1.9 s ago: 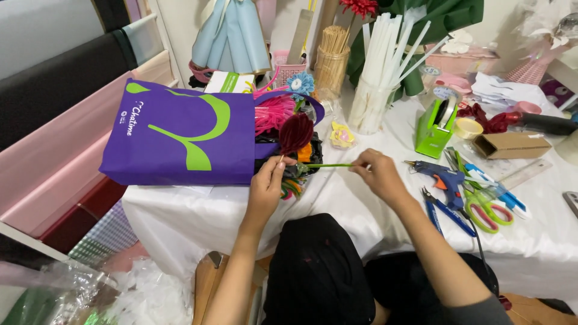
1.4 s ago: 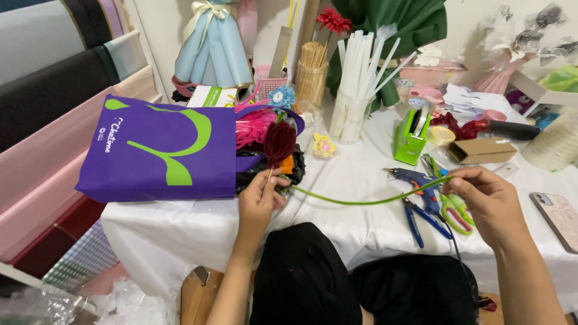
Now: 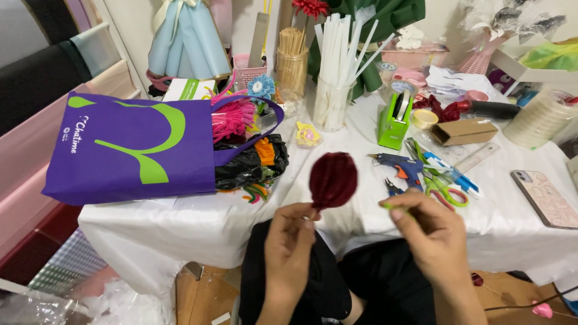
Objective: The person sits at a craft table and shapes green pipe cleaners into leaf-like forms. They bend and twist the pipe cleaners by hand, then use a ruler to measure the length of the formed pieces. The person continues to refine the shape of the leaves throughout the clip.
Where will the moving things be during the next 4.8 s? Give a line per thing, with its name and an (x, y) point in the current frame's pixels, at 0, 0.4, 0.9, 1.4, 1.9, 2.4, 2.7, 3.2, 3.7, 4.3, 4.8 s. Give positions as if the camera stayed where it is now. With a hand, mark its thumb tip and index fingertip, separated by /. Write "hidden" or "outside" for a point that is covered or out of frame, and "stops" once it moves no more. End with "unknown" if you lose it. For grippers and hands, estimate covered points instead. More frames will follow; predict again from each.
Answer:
dark red pipe-cleaner flower on a stick: (332, 181) (196, 175) (201, 180) (182, 192) (180, 186) (210, 135) (212, 134) (206, 135) (223, 142) (252, 166) (255, 167)
light green pipe cleaner: (387, 205) (358, 78) (303, 169) stops
dark green pipe cleaner: hidden hidden hidden hidden hidden (250, 193) (274, 191) (355, 158) (326, 160) stops
dark green pipe cleaner: hidden hidden hidden hidden hidden hidden hidden hidden (255, 192) (279, 195) (436, 98)
left hand: (310, 222)/(310, 209) (200, 218)/(191, 206) (196, 223)/(182, 208) (185, 233)/(169, 220) (187, 222)/(174, 211) (204, 168)/(190, 157) (204, 167)/(190, 156) (196, 169)/(190, 158) (208, 173)/(203, 161) (233, 194)/(230, 174) (236, 194)/(233, 176)
right hand: (393, 212)/(386, 205) (403, 133)/(406, 125) (310, 197)/(298, 192) (271, 185)/(265, 186) (273, 193)/(263, 190) (279, 198)/(275, 198) (315, 196)/(311, 196) (402, 166)/(397, 163) (282, 202)/(275, 196) (301, 196)/(301, 198) (459, 143)/(459, 145)

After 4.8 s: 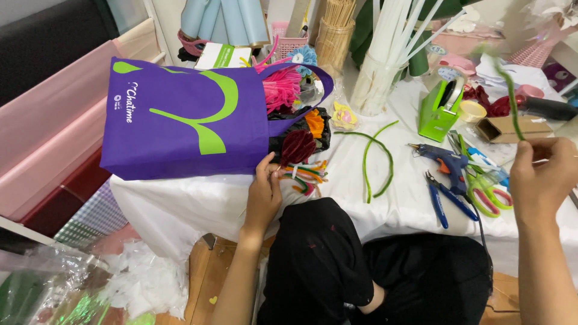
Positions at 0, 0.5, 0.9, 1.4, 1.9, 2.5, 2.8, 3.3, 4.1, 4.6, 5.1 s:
dark red pipe-cleaner flower on a stick: (297, 147) (293, 149) (296, 150) (293, 150) (295, 152) (298, 157) (296, 156) (296, 156) (310, 154) stops
dark green pipe cleaner: (510, 90) (382, 138) stops
dark green pipe cleaner: hidden hidden hidden hidden hidden (320, 180) (345, 184) (462, 130) (356, 129) stops
left hand: (276, 174)/(272, 155) (270, 175)/(268, 156) (272, 175)/(271, 156) (270, 176)/(269, 158) (270, 177)/(269, 159) (272, 179)/(273, 163) (270, 179)/(273, 163) (271, 180)/(271, 164) (280, 174)/(284, 157) stops
right hand: (528, 143)/(528, 145) (363, 171)/(361, 168) (321, 175)/(323, 175) (318, 175)/(319, 179) (318, 176)/(319, 179) (331, 185)/(331, 188) (368, 193)/(369, 198) (517, 148)/(519, 155) (337, 177)/(335, 175) (329, 182)/(331, 180) (347, 184)/(348, 185)

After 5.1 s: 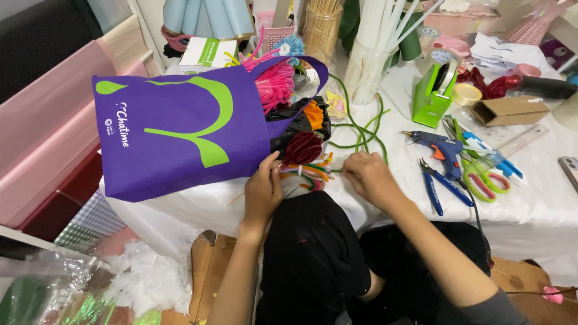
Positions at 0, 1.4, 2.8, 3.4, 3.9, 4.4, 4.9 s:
dark red pipe-cleaner flower on a stick: (303, 149) (379, 111) (404, 113) (416, 116) stops
dark green pipe cleaner: (332, 171) (494, 197) (448, 218) (473, 261) (407, 170) (415, 164) (376, 156)
bundle of multicolored pipe cleaners: (301, 171) (327, 164) stops
left hand: (276, 169)/(278, 153) (382, 137)/(378, 134) (385, 141)/(389, 130) (381, 312)/(382, 316) (409, 246)/(422, 238) (433, 242)/(425, 261) (414, 230)/(419, 236)
right hand: (346, 176)/(347, 177) (577, 261)/(577, 254) outside/(573, 252) outside (484, 246)/(482, 227) (431, 255)/(437, 247) (477, 255)/(470, 249)

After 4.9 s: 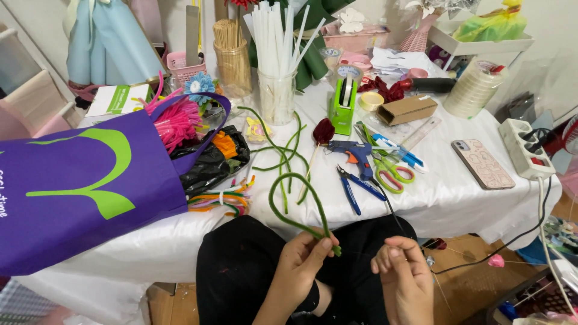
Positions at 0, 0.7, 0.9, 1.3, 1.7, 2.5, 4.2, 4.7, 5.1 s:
dark green pipe cleaner: (286, 176) (288, 181) (293, 182) (303, 185) (301, 190) (321, 184) (311, 199) (303, 211) (304, 205)
left hand: (329, 239)/(338, 243) (337, 247)/(346, 253) (339, 249)/(348, 256) (346, 253)/(352, 255) (348, 264)/(361, 254) (338, 245)/(350, 244) (316, 221)/(325, 219) (308, 222)/(318, 222) (303, 210)/(313, 210)
right hand: (393, 248)/(387, 244) (370, 268)/(365, 263) (350, 268)/(351, 248) (349, 263)/(350, 263) (350, 267)/(347, 267) (341, 270)/(346, 277) (333, 287)/(342, 293) unknown

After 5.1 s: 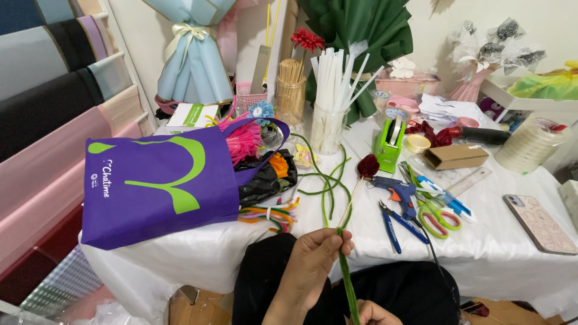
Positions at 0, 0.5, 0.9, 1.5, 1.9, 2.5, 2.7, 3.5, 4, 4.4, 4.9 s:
dark green pipe cleaner: (319, 172) (319, 172) (319, 172) (315, 170) (353, 132) (397, 242) (416, 240) (356, 203) (354, 210) (340, 216) (309, 219)
dark green pipe cleaner: (340, 233) (322, 233) (289, 237) (279, 234) (260, 255) (352, 302) outside outside outside outside (333, 320)
left hand: (340, 236)/(349, 238) (320, 232)/(326, 236) (284, 233)/(298, 230) (289, 241)/(298, 226) (279, 237)/(291, 218) (369, 289)/(381, 271) (359, 294)/(373, 290) (349, 270)/(348, 281) (355, 270)/(348, 283) (356, 269)/(357, 260) (350, 266)/(358, 267)
right hand: outside (342, 324)/outside (326, 307)/(325, 307) (331, 204)/(337, 213) (392, 188)/(394, 198) (445, 247)/(448, 245) (500, 209)/(503, 215) (368, 272)/(365, 271) (362, 277)/(364, 272) (363, 277)/(362, 268) (361, 290)/(362, 281)

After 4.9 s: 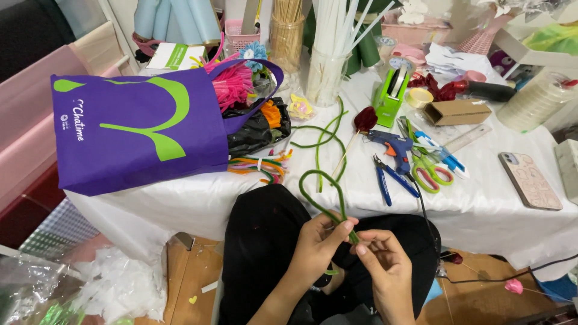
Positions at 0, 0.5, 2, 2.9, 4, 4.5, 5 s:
dark green pipe cleaner: (313, 172) (304, 167) (299, 166) (332, 181) (321, 194) (341, 220) (400, 217)
dark green pipe cleaner: (331, 272) (328, 271) (321, 256) (318, 244) (321, 224) (331, 244) (376, 271)
left hand: (351, 222)/(358, 222) (345, 221)/(351, 223) (331, 205)/(348, 207) (338, 191)/(352, 194) (323, 182)/(342, 180) (348, 199)/(365, 200) (392, 240)/(386, 225)
right hand: (359, 245)/(360, 235) (356, 240)/(352, 239) (340, 250)/(342, 255) (342, 257)/(347, 263) (339, 261)/(342, 266) (383, 265)/(369, 237) (386, 243)/(383, 234)

